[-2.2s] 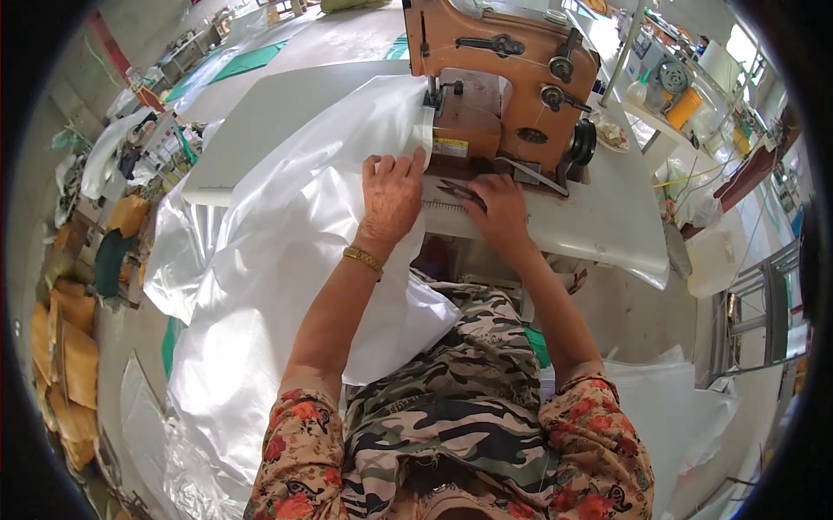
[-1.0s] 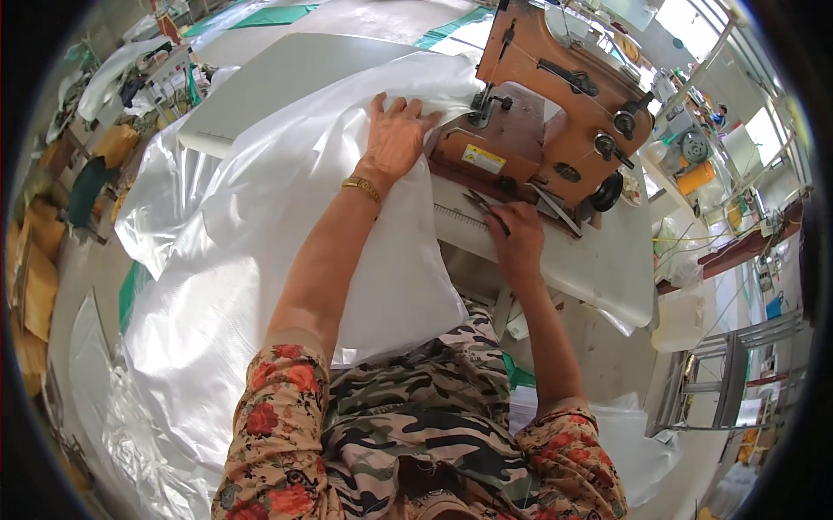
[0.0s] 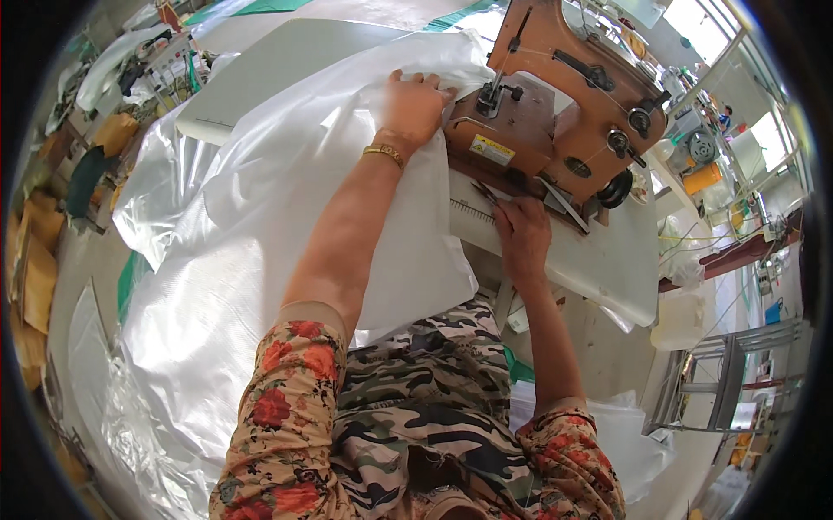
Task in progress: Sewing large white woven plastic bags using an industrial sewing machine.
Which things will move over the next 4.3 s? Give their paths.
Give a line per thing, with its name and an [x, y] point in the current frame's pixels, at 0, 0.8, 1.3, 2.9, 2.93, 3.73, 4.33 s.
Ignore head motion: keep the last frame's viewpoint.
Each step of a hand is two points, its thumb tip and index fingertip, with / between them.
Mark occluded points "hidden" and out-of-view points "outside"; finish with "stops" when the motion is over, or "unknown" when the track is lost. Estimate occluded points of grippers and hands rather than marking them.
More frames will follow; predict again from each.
large white woven plastic bag: [267, 221] [260, 206] [260, 217] [242, 237] [238, 246] [256, 328] [258, 341]
small dark thread snips: [492, 199] [491, 195] [489, 196] [500, 191] [498, 190] [503, 220] [503, 220]
left hand: [435, 102]/[453, 94] [390, 106]/[407, 94] [390, 124]/[407, 109] [348, 124]/[359, 138] [342, 129]/[354, 144] [300, 315]/[324, 301] [300, 314]/[328, 301]
right hand: [496, 214]/[500, 205] [496, 213]/[501, 204] [497, 209]/[503, 199] [487, 200]/[498, 183] [490, 202]/[501, 186] [418, 212]/[391, 222] [400, 238]/[381, 254]

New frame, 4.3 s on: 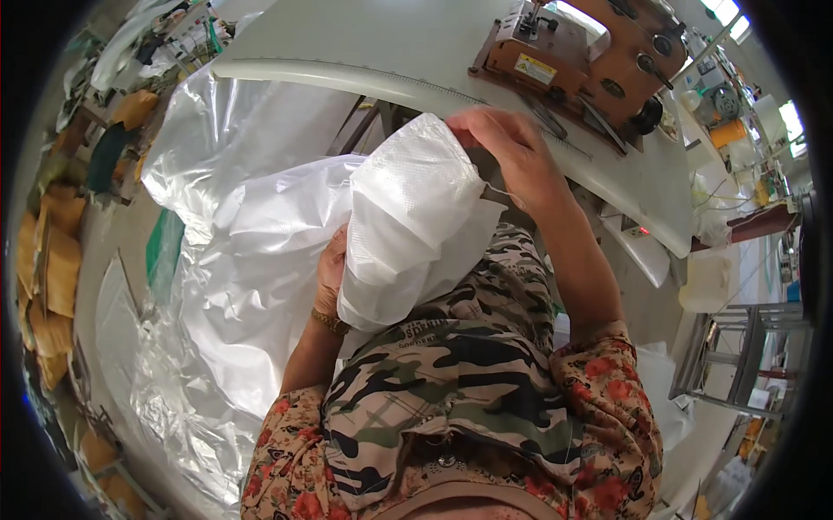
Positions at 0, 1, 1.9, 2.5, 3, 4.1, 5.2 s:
large white woven plastic bag: [306, 247] [301, 247] [302, 244] [299, 246] [299, 252] [352, 234] [379, 250]
small dark thread snips: [545, 118] [541, 109] [521, 176] [487, 182] [481, 174] [516, 178] [562, 211]
left hand: [347, 229]/[375, 218] [333, 222]/[356, 204] [332, 228]/[357, 210] [326, 228]/[351, 210] [333, 230]/[355, 213] [388, 318]/[404, 298] [420, 318]/[444, 304]
right hand: [464, 116]/[441, 139] [548, 117]/[554, 103] [514, 185]/[507, 165] [486, 203]/[495, 166] [481, 193]/[488, 156] [506, 192]/[506, 169] [573, 220]/[564, 192]

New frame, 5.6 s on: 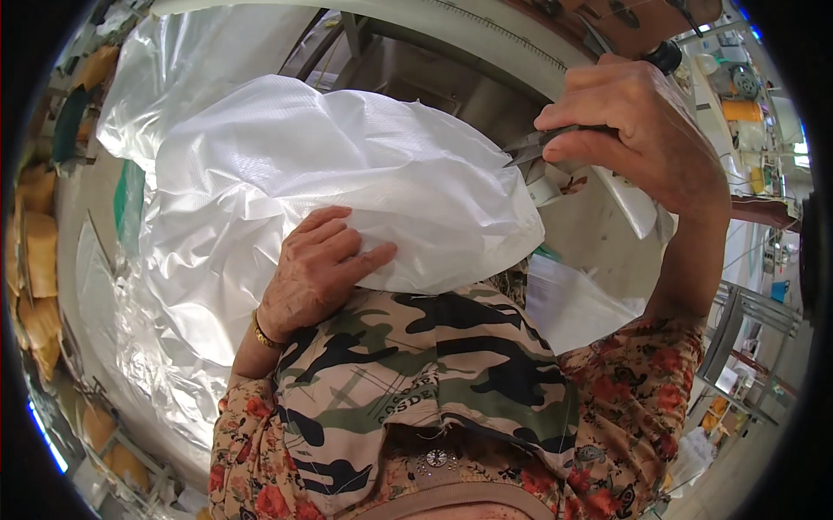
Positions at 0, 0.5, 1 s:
small dark thread snips: [544, 143] [527, 144] [523, 131]
right hand: [554, 156]/[551, 123] [539, 153]/[546, 131] [532, 141]/[530, 128]

